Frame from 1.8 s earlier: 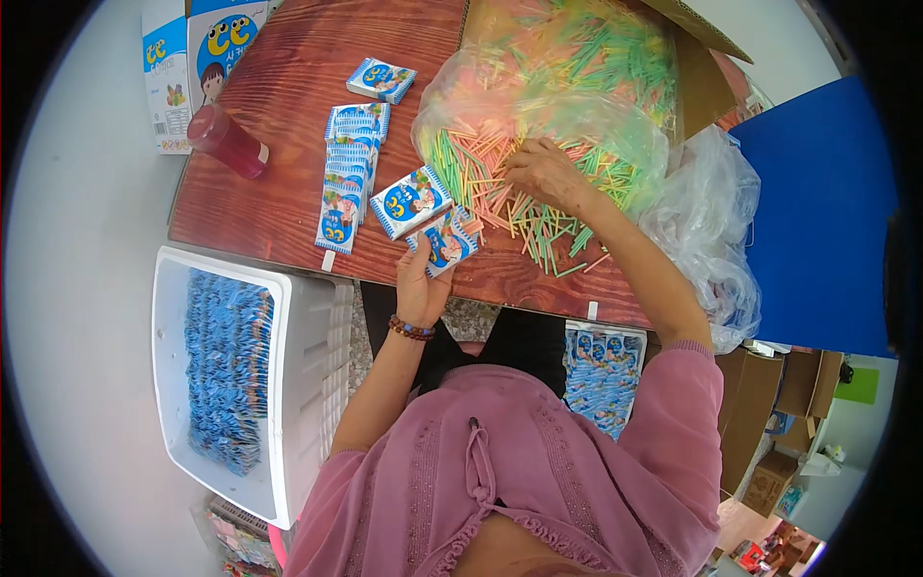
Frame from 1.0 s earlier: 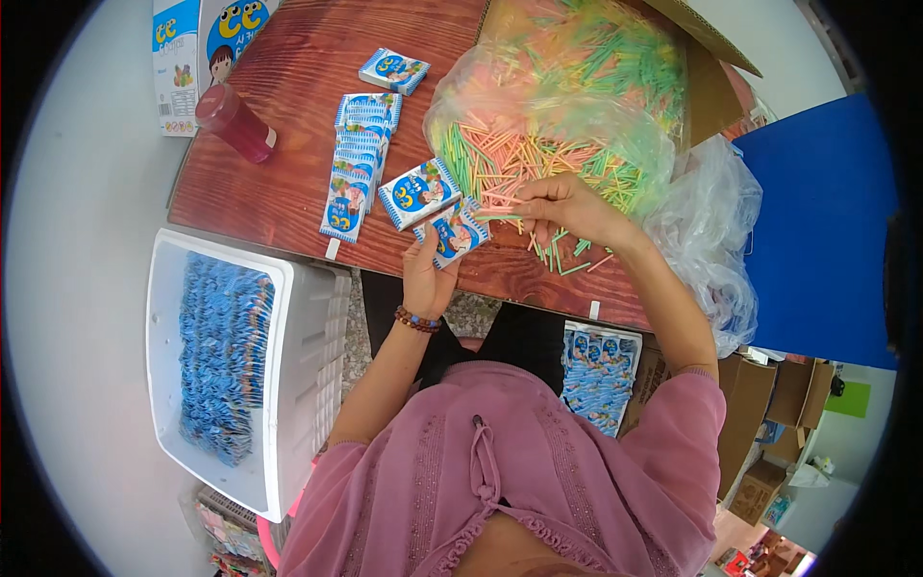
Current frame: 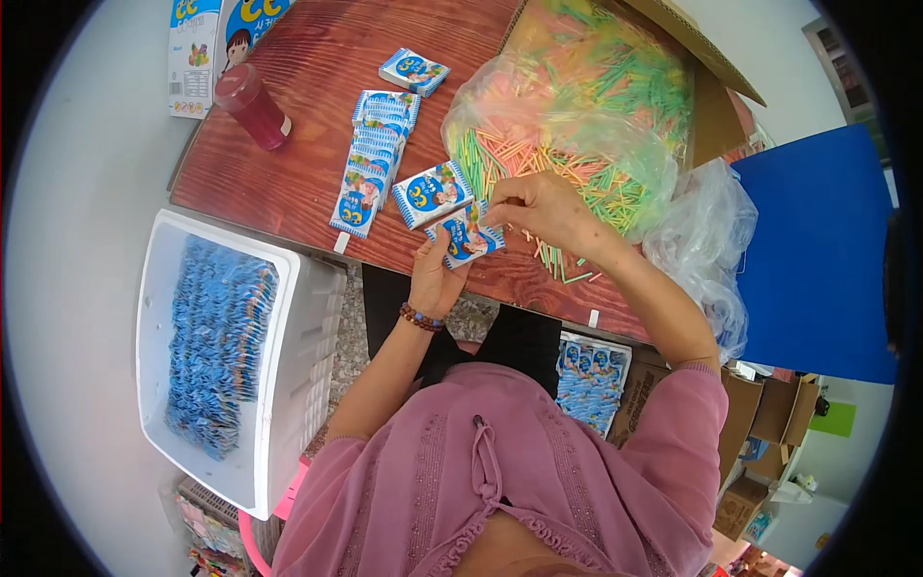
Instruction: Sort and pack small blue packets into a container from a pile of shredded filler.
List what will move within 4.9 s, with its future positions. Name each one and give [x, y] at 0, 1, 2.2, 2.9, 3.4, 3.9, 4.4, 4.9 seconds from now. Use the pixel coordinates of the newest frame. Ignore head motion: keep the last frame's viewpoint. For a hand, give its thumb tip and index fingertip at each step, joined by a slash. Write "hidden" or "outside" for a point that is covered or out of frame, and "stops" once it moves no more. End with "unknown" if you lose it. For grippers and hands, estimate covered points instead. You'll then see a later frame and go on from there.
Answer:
small blue candy packet: [469, 234] [457, 210] [361, 204] stops
small blue candy packet: [433, 192] [433, 192] [433, 192] [431, 193] [439, 193] [440, 189] [462, 206] [476, 236]
left hand: [441, 227]/[458, 216] [444, 220]/[439, 184] [369, 223]/[343, 200] [369, 216]/[338, 194] [404, 197]/[375, 168] [417, 191]/[404, 188] [449, 195]/[450, 191] [457, 232]/[458, 223]
right hand: [491, 219]/[503, 222] [483, 196]/[481, 210] [508, 161]/[512, 156] [442, 173]/[445, 166] [454, 159]/[453, 156] [462, 173]/[460, 172] [483, 197]/[478, 196] [493, 223]/[489, 225]

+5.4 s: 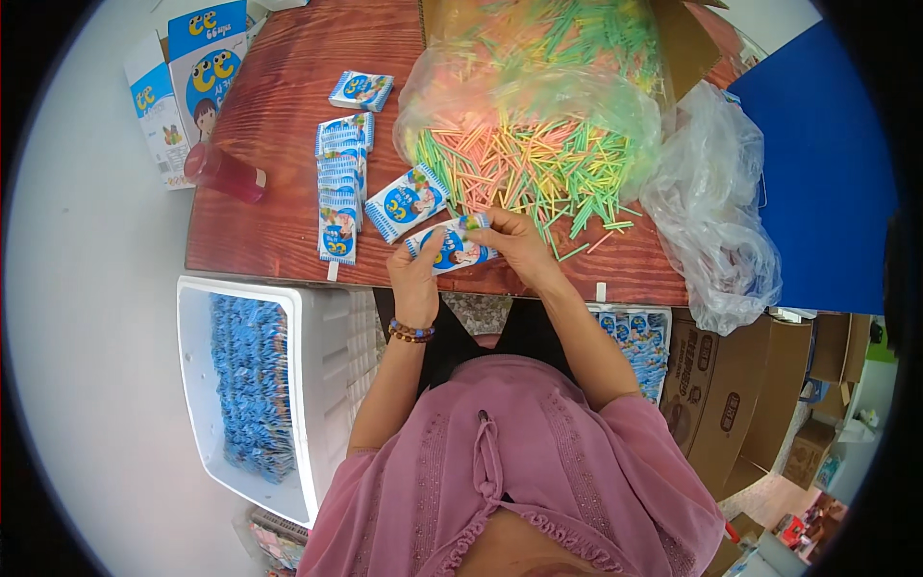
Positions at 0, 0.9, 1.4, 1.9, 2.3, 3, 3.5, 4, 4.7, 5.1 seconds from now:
small blue candy packet: [450, 245] [451, 247] [459, 255] [464, 260] [462, 259] [461, 258] [459, 257] [450, 241] [455, 217] [457, 214]
bunch of colorful candy sticks: hidden hidden hidden hidden hidden [535, 137] [546, 128] [565, 125] [514, 177] [514, 185]
left hand: [437, 235]/[438, 224] [424, 239]/[437, 237] [434, 247]/[445, 251] [437, 248]/[448, 250] [439, 247]/[448, 250] [436, 250]/[445, 247] [435, 246]/[445, 249] [424, 237]/[437, 237] [420, 217]/[435, 208] [424, 214]/[439, 203]
right hand: [474, 226]/[473, 235] [505, 228]/[500, 218] [490, 270]/[481, 257] [554, 146]/[554, 133] [549, 150]/[547, 143] [548, 149]/[547, 139] [542, 146]/[548, 133] [556, 118]/[531, 126] [499, 175]/[480, 169] [489, 184]/[472, 173]

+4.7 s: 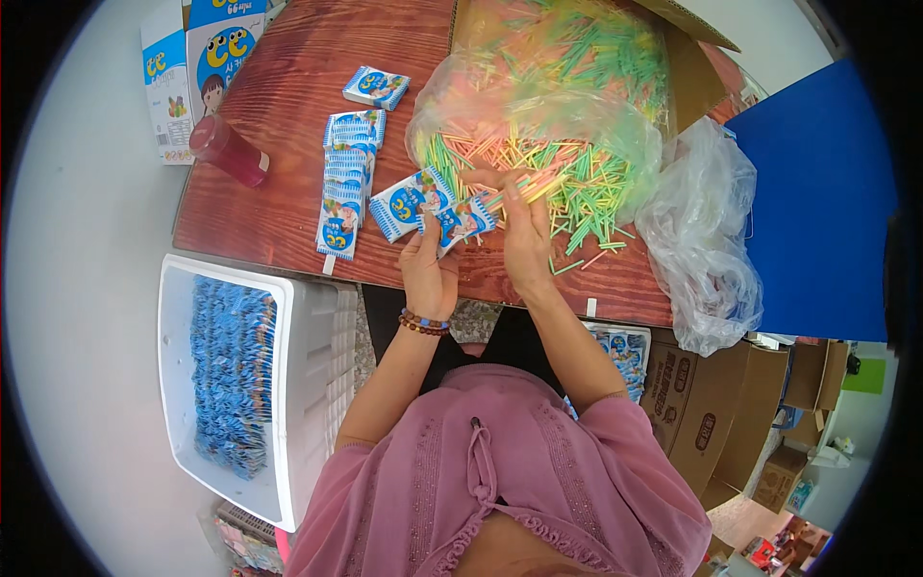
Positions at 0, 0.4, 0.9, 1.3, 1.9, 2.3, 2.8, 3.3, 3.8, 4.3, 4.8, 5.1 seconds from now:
small blue candy packet: [461, 222] [463, 220] [463, 215] [461, 202] [424, 224] [341, 232] stops
small blue candy packet: [408, 203] [408, 203] [408, 203] [408, 203] [408, 203] [408, 203] [411, 201] [418, 199] [447, 235] [449, 239] [453, 256] [454, 256]
left hand: [427, 219]/[442, 211] [431, 217]/[447, 207] [429, 213]/[446, 198] [430, 207]/[445, 188] [418, 231]/[417, 218] [348, 257]/[322, 242] [352, 255]/[327, 240] [390, 204]/[370, 187] [435, 230]/[438, 221] [422, 230]/[431, 224] [430, 248]/[438, 245] [435, 248]/[441, 245]
right hand: [514, 185]/[496, 178] [503, 193]/[487, 181] [489, 198]/[473, 162] [498, 190]/[491, 166] [438, 209]/[433, 212] [346, 219]/[357, 227] [433, 180]/[441, 163] [448, 180]/[445, 178] [465, 223]/[462, 223] [476, 248]/[474, 234] [523, 180]/[538, 179] [512, 173]/[529, 168]

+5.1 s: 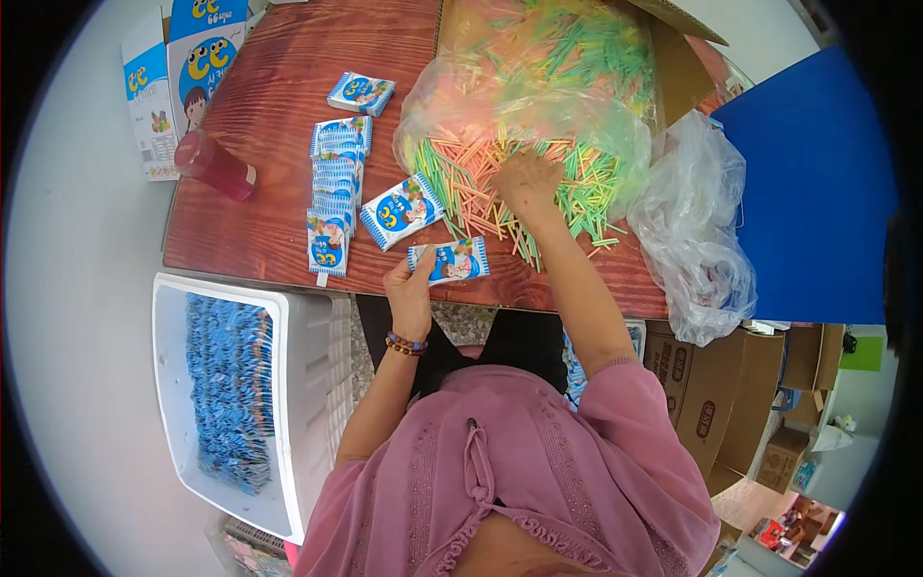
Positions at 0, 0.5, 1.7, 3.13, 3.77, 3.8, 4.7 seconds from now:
small blue candy packet: [448, 261] [446, 264] [476, 223] [358, 228] [363, 228] [365, 227] [344, 249]
bunch of colorful candy sticks: hidden [523, 157] [523, 186] hidden hidden hidden hidden
left hand: [428, 254]/[434, 251] [429, 253]/[434, 247] [433, 221]/[450, 216] [387, 206]/[412, 183] [384, 212]/[402, 195] [385, 212]/[404, 195] [390, 231]/[390, 205]
right hand: [502, 174]/[518, 168] [526, 167]/[527, 164] [514, 180]/[494, 176] [501, 159]/[468, 131] [451, 168]/[444, 170] [452, 170]/[445, 172] [439, 201]/[432, 202]

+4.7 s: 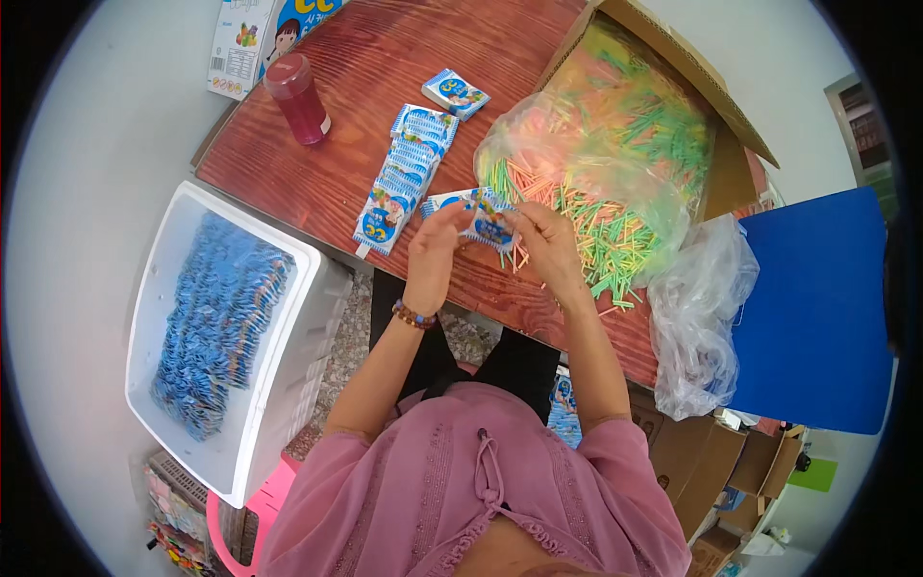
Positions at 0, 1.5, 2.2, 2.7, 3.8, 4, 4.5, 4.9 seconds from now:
bunch of blue candy packets: [404, 176] [396, 180] [374, 205] [387, 195] [213, 326] [214, 381] [219, 372] [222, 377]
left hand: [456, 227]/[462, 203] [412, 212]/[357, 182] [399, 222]/[338, 202] [415, 221]/[334, 200] [228, 364]/[209, 354] [219, 411]/[211, 404] [242, 405]/[239, 396] [246, 397]/[252, 393]
right hand: [512, 216]/[503, 215] [401, 150]/[416, 142] [369, 229]/[370, 186] [380, 209]/[383, 181] [205, 333]/[216, 297] [207, 388]/[220, 361] [228, 396]/[233, 364] [236, 400]/[231, 368]

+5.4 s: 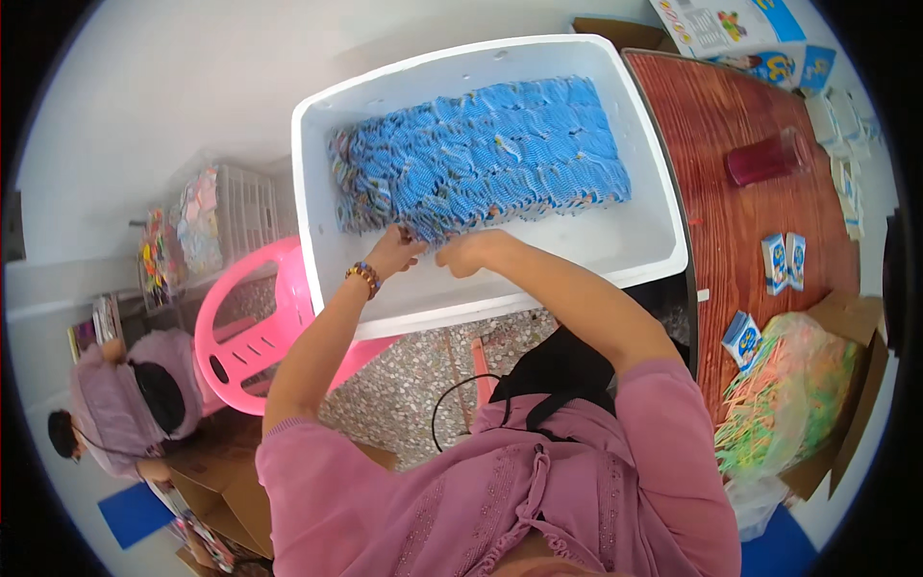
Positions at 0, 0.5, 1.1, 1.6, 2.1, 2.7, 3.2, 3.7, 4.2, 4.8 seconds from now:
small blue candy packet: [741, 338] [741, 338] [741, 338] [730, 328] [743, 326] [729, 373] [720, 380] [722, 382] [709, 375] [707, 374]
left hand: [428, 244]/[414, 239] [422, 236]/[409, 234] [405, 231]/[393, 226] [390, 222]/[372, 229] [676, 251]/[670, 242] [742, 378]/[744, 369] [729, 379]/[731, 373] [729, 368]/[726, 370] [720, 367]/[714, 373] [719, 366]/[716, 369]
right hand: [460, 263]/[442, 262] [450, 256]/[434, 253] [690, 322]/[689, 308] [744, 346]/[752, 348] [761, 349]/[754, 352] [739, 394]/[735, 398] [732, 399]/[723, 407] [717, 416]/[732, 403] [762, 381]/[768, 369] [758, 371]/[757, 360]

